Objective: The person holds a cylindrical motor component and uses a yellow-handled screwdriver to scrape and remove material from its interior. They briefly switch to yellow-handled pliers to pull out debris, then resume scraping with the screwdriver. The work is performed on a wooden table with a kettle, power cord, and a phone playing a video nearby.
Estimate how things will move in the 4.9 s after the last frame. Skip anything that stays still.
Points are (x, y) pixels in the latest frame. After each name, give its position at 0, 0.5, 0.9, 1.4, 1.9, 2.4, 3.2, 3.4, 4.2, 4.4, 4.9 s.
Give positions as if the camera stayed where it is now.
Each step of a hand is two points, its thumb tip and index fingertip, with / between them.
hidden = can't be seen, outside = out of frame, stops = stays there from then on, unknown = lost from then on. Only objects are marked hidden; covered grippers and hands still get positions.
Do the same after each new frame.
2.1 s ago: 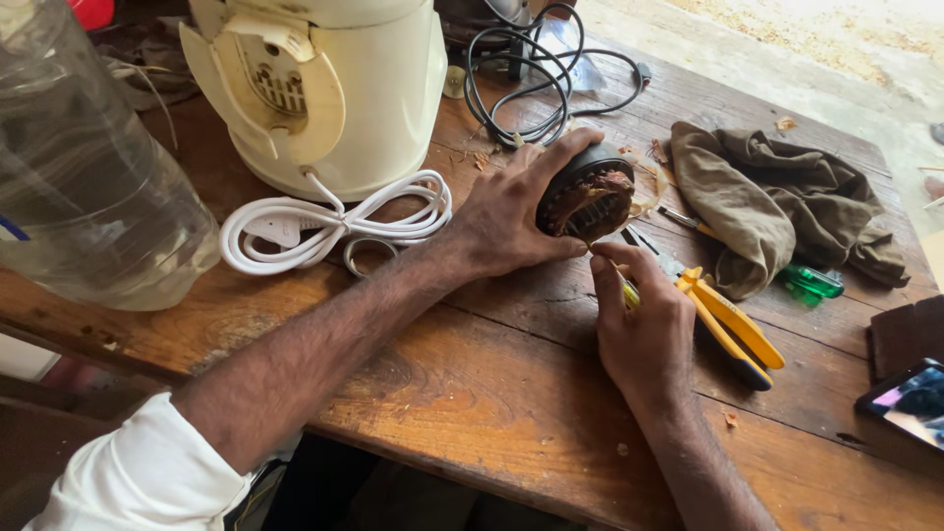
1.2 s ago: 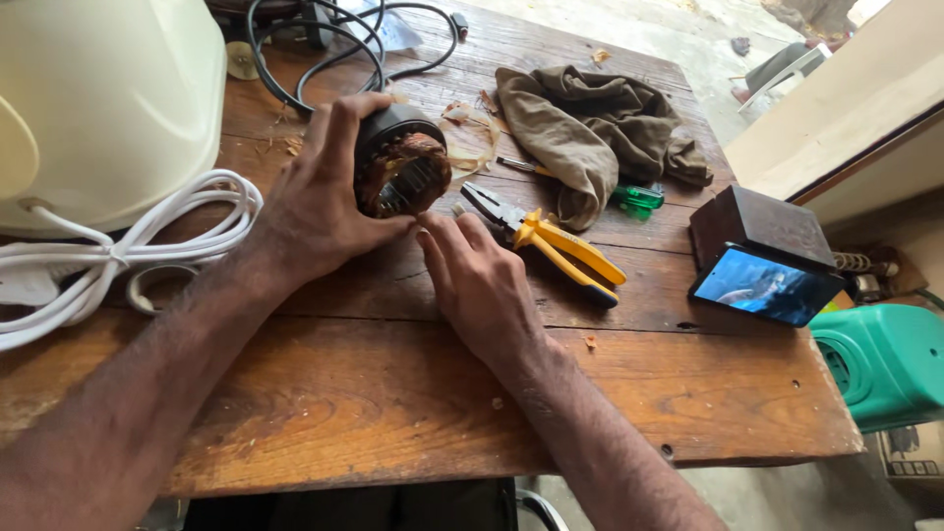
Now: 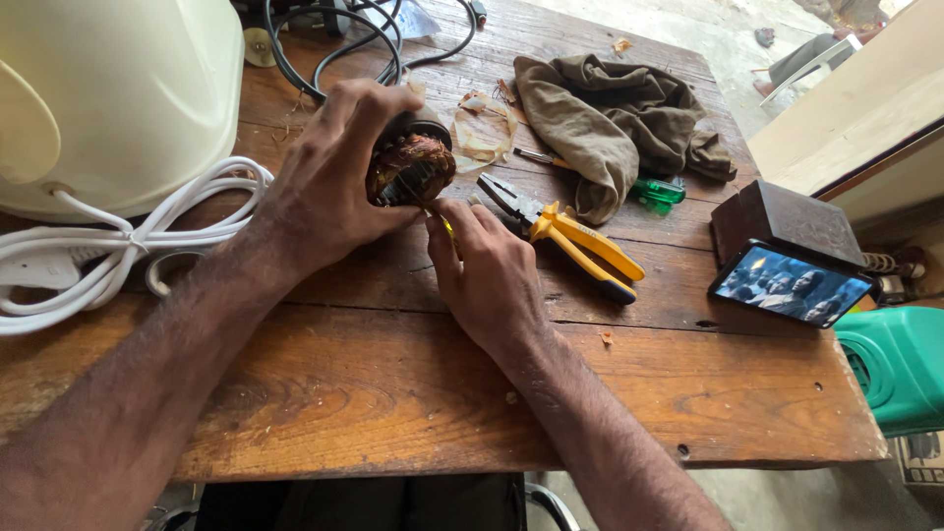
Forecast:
cylindrical motor stator with copper windings: (410, 159) (415, 156) (402, 174) (400, 173) (395, 180) (388, 183) (382, 175) (395, 181) (392, 201) stops
yellow-handled screwdriver: (445, 226) (450, 223) (435, 234) (432, 233) hidden hidden hidden (442, 225) (454, 248) (447, 250) (446, 252)
left hand: (434, 200)/(421, 97) (431, 203)/(418, 98) (420, 214)/(407, 124) (422, 217)/(397, 118) (419, 226)/(397, 131) (409, 232)/(386, 134) (413, 216)/(385, 127) (417, 232)/(392, 134) (414, 258)/(387, 148) (410, 257)/(378, 147) (410, 256)/(375, 147)
right hand: (432, 222)/(431, 202) (434, 221)/(437, 201) (423, 233)/(428, 218) (418, 232)/(423, 219) (409, 228)/(408, 218) (409, 236)/(405, 220) (410, 209)/(410, 188) (421, 212)/(422, 195) (428, 245)/(426, 224) (423, 251)/(423, 230) (423, 250)/(420, 232)

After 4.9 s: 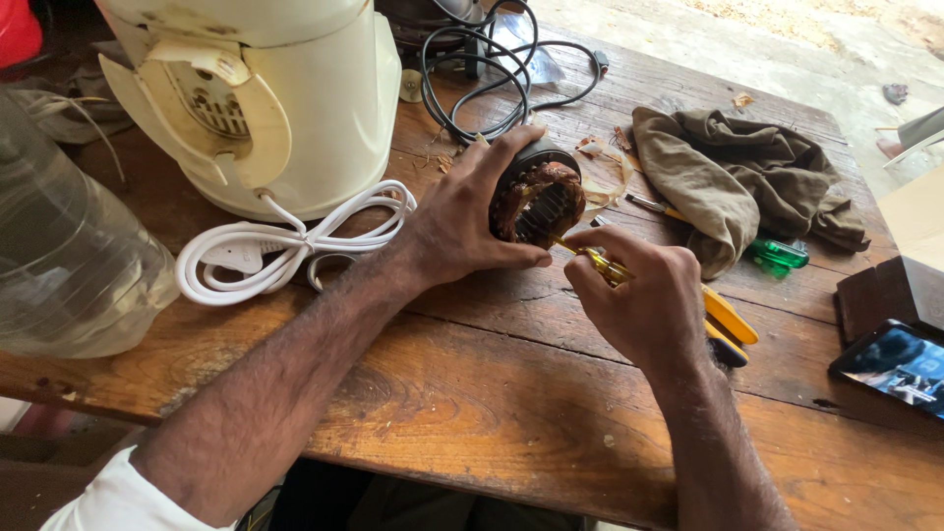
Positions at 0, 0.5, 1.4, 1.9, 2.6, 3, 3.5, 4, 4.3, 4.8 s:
yellow-handled screwdriver: (602, 264) (603, 265) (573, 271) (576, 271) (592, 263) (659, 244) (647, 220) stops
yellow-handled pliers: (715, 320) (715, 320) (715, 320) (715, 320) (715, 320) (715, 320) (672, 274) (673, 256) (714, 223) (593, 357)
left hand: (552, 264)/(539, 133) (555, 266)/(548, 137) (554, 250)/(562, 148) (552, 247)/(558, 148) (550, 249)/(559, 145) (549, 251)/(558, 143) (547, 252)/(557, 146) (561, 223)/(536, 150) (554, 206)/(533, 145) (553, 181)/(546, 156)
right hand: (575, 257)/(572, 237) (573, 258)/(570, 241) (558, 268)/(554, 245) (556, 263)/(556, 243) (574, 255)/(586, 245) (709, 204)/(707, 240) (635, 308)/(684, 296) (661, 279)/(691, 270) (705, 240)/(704, 267) (600, 463)/(567, 409)

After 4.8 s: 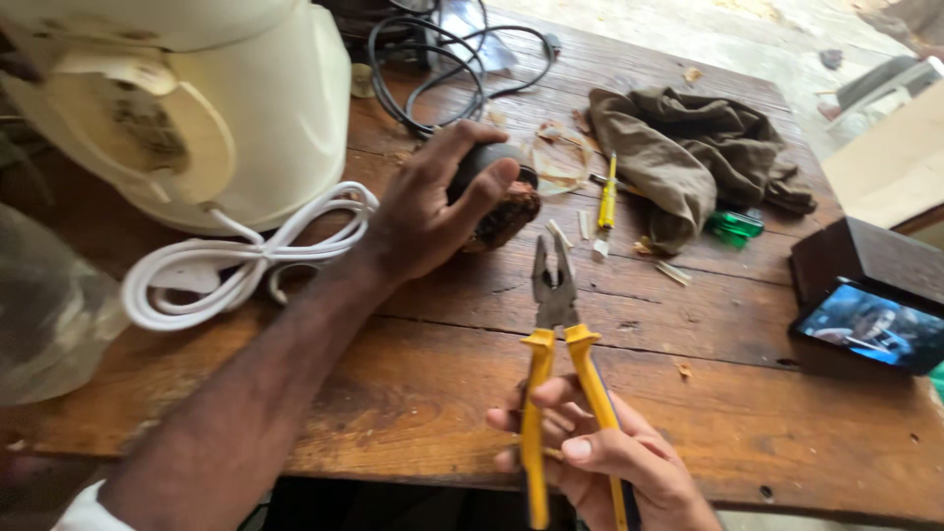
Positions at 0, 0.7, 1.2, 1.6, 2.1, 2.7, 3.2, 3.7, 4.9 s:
yellow-handled screwdriver: (608, 202) (608, 202) (608, 202) (608, 202) (608, 202) (608, 202) (608, 202) (608, 202) (677, 178)
yellow-handled pliers: (561, 342) (507, 300) (505, 293) (518, 299) (531, 299) (536, 270) (653, 306) (643, 314) (643, 314)
left hand: (510, 172)/(503, 147) (499, 164)/(499, 153) (502, 166)/(500, 154) (510, 166)/(501, 148) (499, 160)/(495, 148) (500, 158)/(499, 146) (502, 158)/(498, 150) (493, 159)/(493, 143) (498, 177)/(484, 145)
right hand: (576, 444)/(542, 395) (548, 363)/(520, 333) (546, 355)/(522, 329) (539, 350)/(527, 329) (531, 356)/(531, 333) (542, 333)/(530, 320) (656, 351)/(683, 333) (617, 201)/(630, 189) (684, 195)/(692, 186)

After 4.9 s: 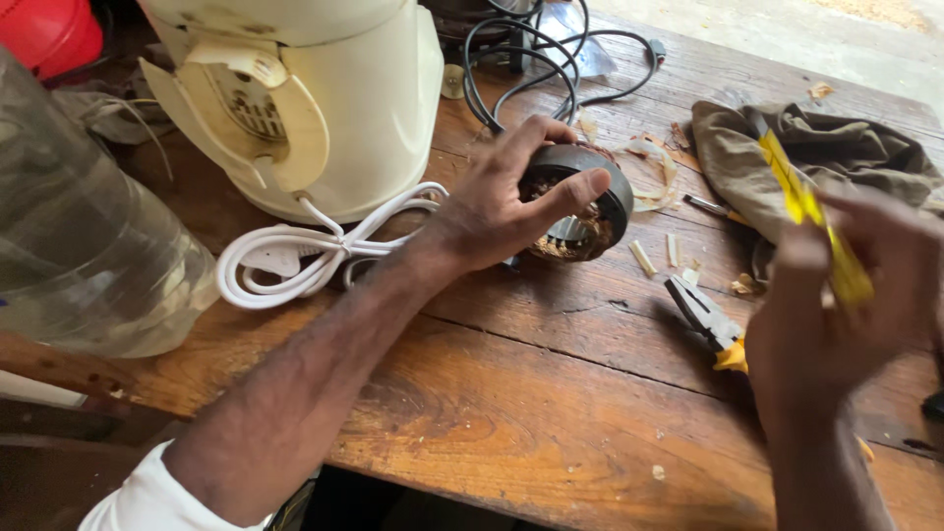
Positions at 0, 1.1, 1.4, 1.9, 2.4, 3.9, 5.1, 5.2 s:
yellow-handled screwdriver: (804, 209) (600, 306) (609, 303) (618, 284) (604, 302) (615, 295) stops
left hand: (588, 191)/(573, 155) (592, 187)/(566, 159) (593, 184)/(567, 160) (595, 184)/(568, 159) (589, 180)/(565, 162) (587, 175)/(563, 159) (583, 180)/(553, 159) (582, 179)/(554, 156)
right hand: (810, 230)/(823, 221) (582, 309)/(573, 269) (593, 301)/(574, 273) (604, 277)/(591, 260) (588, 292)/(576, 264) (599, 286)/(583, 258) (589, 294)/(592, 267) (586, 297)/(588, 266)

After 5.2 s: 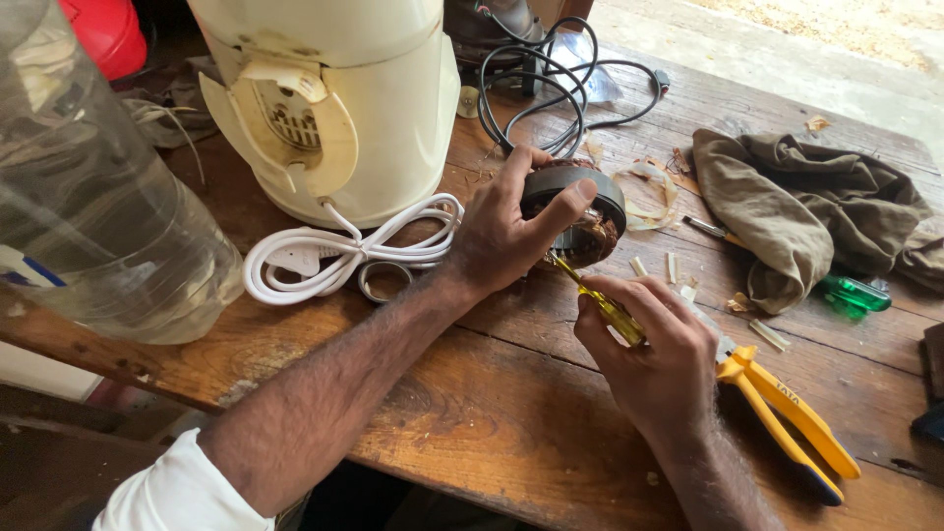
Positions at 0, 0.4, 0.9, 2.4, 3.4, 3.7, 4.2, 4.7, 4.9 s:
yellow-handled screwdriver: (608, 307) (589, 316) (618, 307) (591, 283) (625, 297) (618, 298) (601, 286) (583, 293) (576, 287)
right hand: (584, 305)/(587, 275) (562, 314)/(570, 294) (585, 292)/(592, 285) (602, 277)/(577, 308) (607, 273)/(593, 295) (602, 277)/(587, 307) (613, 266)/(590, 315) (590, 281)/(573, 323) (584, 283)/(575, 322)

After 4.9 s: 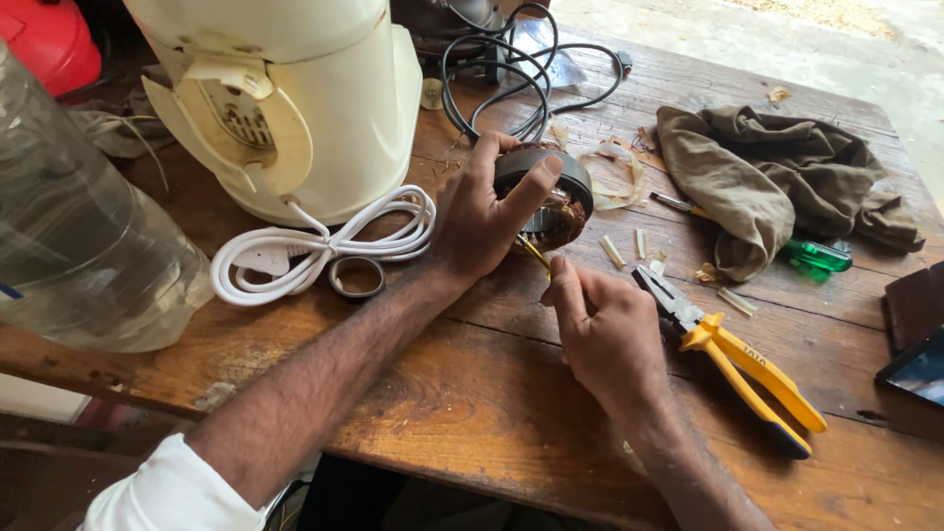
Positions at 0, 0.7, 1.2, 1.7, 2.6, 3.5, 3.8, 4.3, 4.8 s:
right hand: (555, 264)/(551, 303) (549, 272)/(561, 296) (546, 277)/(556, 291) (560, 269)/(562, 297) (544, 282)/(565, 298) (538, 285)/(560, 309) (549, 276)/(555, 298) (542, 285)/(560, 301) (554, 280)/(566, 302)

